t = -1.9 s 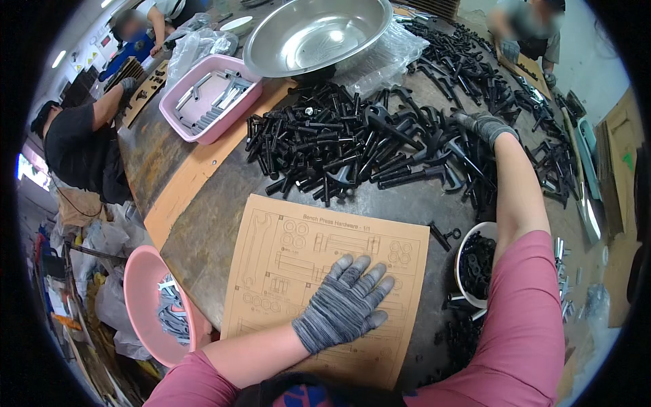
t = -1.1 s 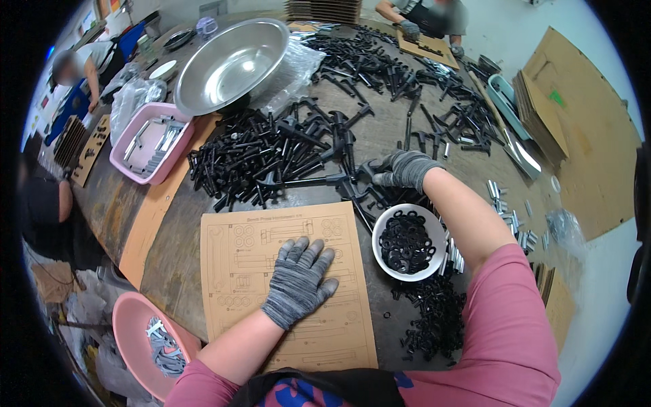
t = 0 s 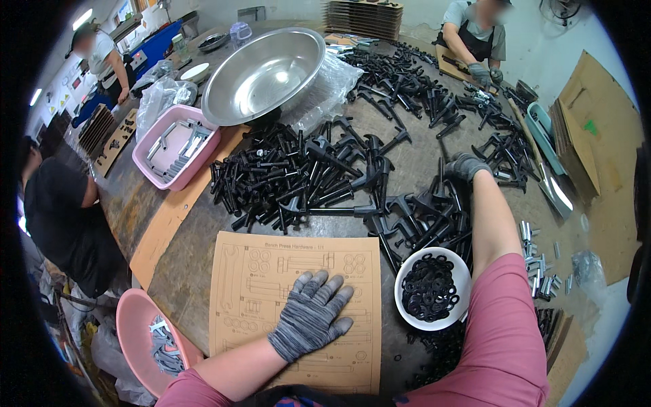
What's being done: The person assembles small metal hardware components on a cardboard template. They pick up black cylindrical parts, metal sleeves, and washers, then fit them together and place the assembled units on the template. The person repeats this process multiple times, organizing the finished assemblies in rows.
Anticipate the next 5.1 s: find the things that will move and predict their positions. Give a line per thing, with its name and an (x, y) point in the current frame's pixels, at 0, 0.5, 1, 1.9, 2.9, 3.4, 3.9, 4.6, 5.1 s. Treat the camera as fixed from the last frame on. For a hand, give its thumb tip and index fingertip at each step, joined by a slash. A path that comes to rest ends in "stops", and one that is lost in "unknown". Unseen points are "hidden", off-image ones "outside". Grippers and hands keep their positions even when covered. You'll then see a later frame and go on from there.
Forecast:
black T-handle pin: hidden hidden hidden hidden hidden hidden hidden (350, 195) (349, 282)
black T-handle pin: hidden hidden hidden hidden hidden hidden hidden (356, 189) (368, 290)
left hand: (348, 320)/(346, 291) (346, 319)/(345, 289) (344, 309)/(342, 280) (344, 299)/(345, 275) (293, 327)/(299, 309) (295, 329)/(300, 309) (297, 333)/(301, 312) (295, 336)/(300, 315) (294, 331)/(298, 310)
right hand: (447, 169)/(453, 163) (430, 198)/(425, 190) (465, 266)/(464, 261) (444, 307)/(449, 298) (320, 347)/(319, 336) (352, 293)/(363, 274) (383, 219)/(397, 208) (348, 215)/(345, 195) (340, 276)/(349, 243)

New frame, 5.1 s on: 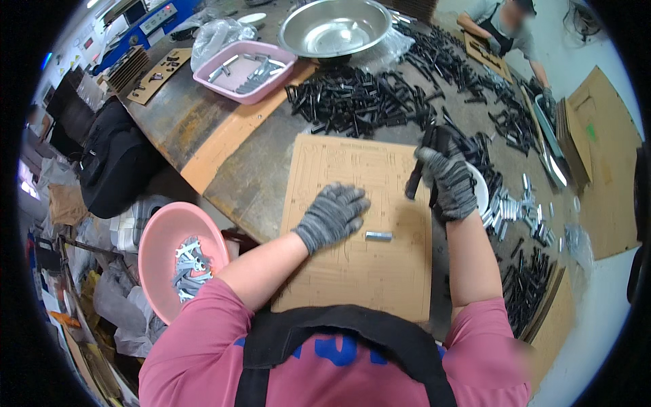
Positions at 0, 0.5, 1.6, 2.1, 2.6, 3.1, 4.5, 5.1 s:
black T-handle pin: (420, 165) (384, 249) (377, 249) stops
black T-handle pin: (437, 165) (437, 261) (360, 266) (325, 271) (324, 279) (328, 284) stops
left hand: (359, 220)/(365, 202) (356, 247)/(361, 233) (356, 274)/(363, 251) (294, 273)/(300, 258) (291, 291)/(299, 266) (313, 245)/(318, 224) (311, 240)/(309, 223) (335, 227)/(341, 202)
right hand: (420, 153)/(423, 136) (425, 245)/(425, 231) (357, 274)/(355, 250) (359, 282)/(361, 269) (362, 287)/(363, 276) (490, 275)/(498, 265) (532, 267)/(539, 250) (549, 242)/(539, 236)

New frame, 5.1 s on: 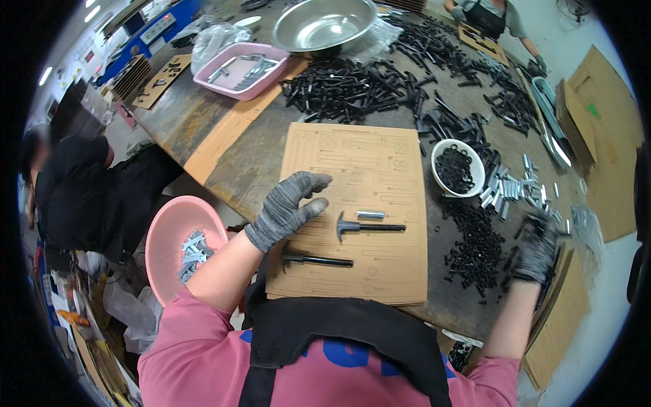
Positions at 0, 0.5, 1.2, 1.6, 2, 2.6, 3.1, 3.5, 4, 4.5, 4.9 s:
pair of long black bolts: hidden (403, 193) (389, 172) (401, 185) (404, 185) (403, 184) (407, 183) (406, 183) (401, 183) stops
long black bolt: hidden (437, 193) (412, 173) (418, 185) (430, 198) (427, 206) (430, 211) (432, 204) (401, 205) (403, 204) (401, 198)
long black bolt: hidden (416, 205) (415, 175) (430, 183) (443, 190) (446, 195) (457, 197) (458, 196) (455, 200) (452, 205) (436, 202)
left hand: (323, 204)/(327, 180) (397, 222)/(399, 186) (388, 182)/(393, 169) (388, 182)/(388, 178) (393, 186)/(393, 178) (388, 191)/(397, 172) (391, 189)/(398, 166) (391, 190)/(397, 168) (385, 188)/(392, 167) (388, 195)/(388, 183) (386, 195)/(388, 187)
right hand: (552, 216)/(541, 211) (422, 181)/(414, 183) (405, 179)/(406, 166) (417, 186)/(416, 174) (426, 188)/(423, 189) (431, 194)/(431, 193) (441, 195)/(440, 199) (443, 199)/(442, 193) (406, 206)/(407, 201) (437, 212)/(436, 204) (425, 208)/(424, 204)

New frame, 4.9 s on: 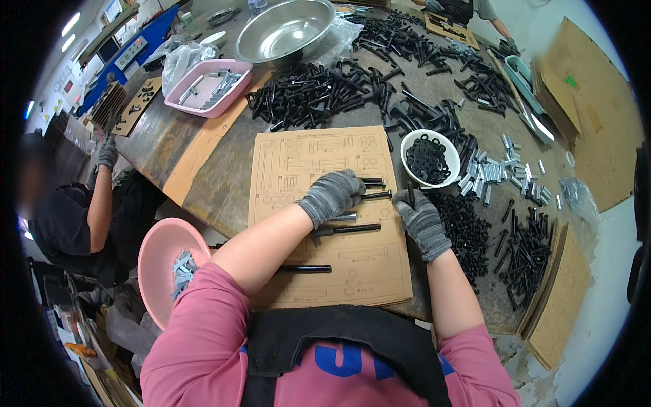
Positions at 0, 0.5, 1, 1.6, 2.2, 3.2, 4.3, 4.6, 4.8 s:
long black bolt: (411, 195) (420, 198) (409, 197) (331, 270) (300, 292) hidden (305, 294) stops
bunch of short black screws: hidden hidden hidden hidden hidden (439, 246) (368, 175) (315, 177) (312, 177)
left hand: (358, 195)/(360, 187) (361, 183)/(362, 169) (360, 201)/(364, 192) (306, 181)/(304, 167) (305, 180)/(303, 168) (422, 252)/(438, 241) (369, 195)/(365, 182) (316, 182)/(309, 173) (307, 181)/(315, 167)
right hand: (400, 204)/(399, 199) (404, 205)/(403, 200) (398, 203)/(398, 198) (325, 277)/(326, 269) (315, 294)/(316, 288) (434, 270)/(440, 255) (433, 263)/(434, 259) (406, 224)/(407, 217) (353, 186)/(349, 183)

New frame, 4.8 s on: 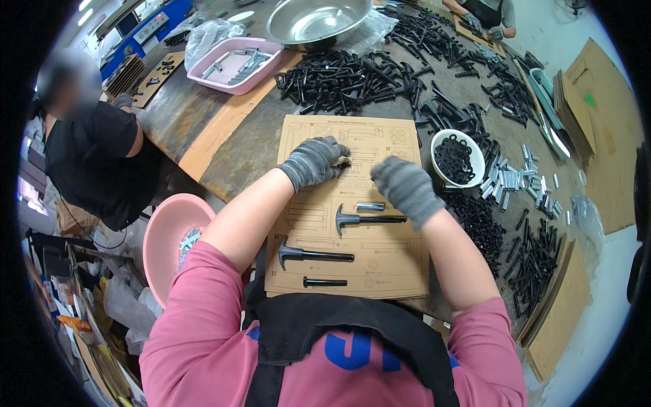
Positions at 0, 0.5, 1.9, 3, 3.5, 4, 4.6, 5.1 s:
bunch of short black screws: (343, 164) (352, 165) (357, 168) stops
bunch of short black screws: hidden hidden hidden (421, 191) (315, 160) (322, 165) stops
left hand: (335, 167)/(345, 155) (347, 176)/(351, 165) (414, 206)/(424, 189) (408, 198)/(415, 190) (306, 166)/(315, 162) (322, 170)/(319, 159) (323, 174)/(322, 164) (322, 174)/(322, 165)
right hand: (382, 178)/(379, 174) (369, 168)/(363, 163) (471, 263)/(475, 253) (449, 271)/(448, 269) (378, 188)/(374, 182) (337, 163)/(335, 158) stops

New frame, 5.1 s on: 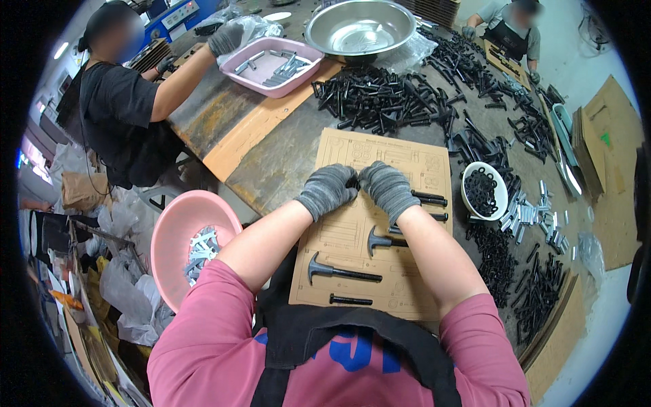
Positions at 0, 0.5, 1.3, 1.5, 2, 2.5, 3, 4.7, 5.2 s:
pair of medium black bolts: hidden hidden (363, 84) (366, 77) (357, 88) (364, 151) (369, 157) (348, 183) (348, 183)
pair of medium black bolts: hidden hidden (398, 107) (402, 113) (398, 168) (396, 169) (399, 166) (380, 191) (380, 191)
left hand: (353, 191)/(352, 182) (338, 143)/(335, 125) (360, 96)/(361, 93) (360, 89)/(365, 87) (353, 102)/(349, 97) (349, 153)/(354, 146) (348, 164)/(355, 151) (228, 269)/(232, 265) (222, 268)/(221, 262)
right hand: (367, 179)/(366, 177) (408, 136)/(407, 118) (397, 112)/(395, 105) (403, 116)/(402, 113) (412, 166)/(411, 165) (406, 173)/(404, 165) (411, 176)/(407, 161) (426, 262)/(426, 241) (390, 267)/(393, 243)

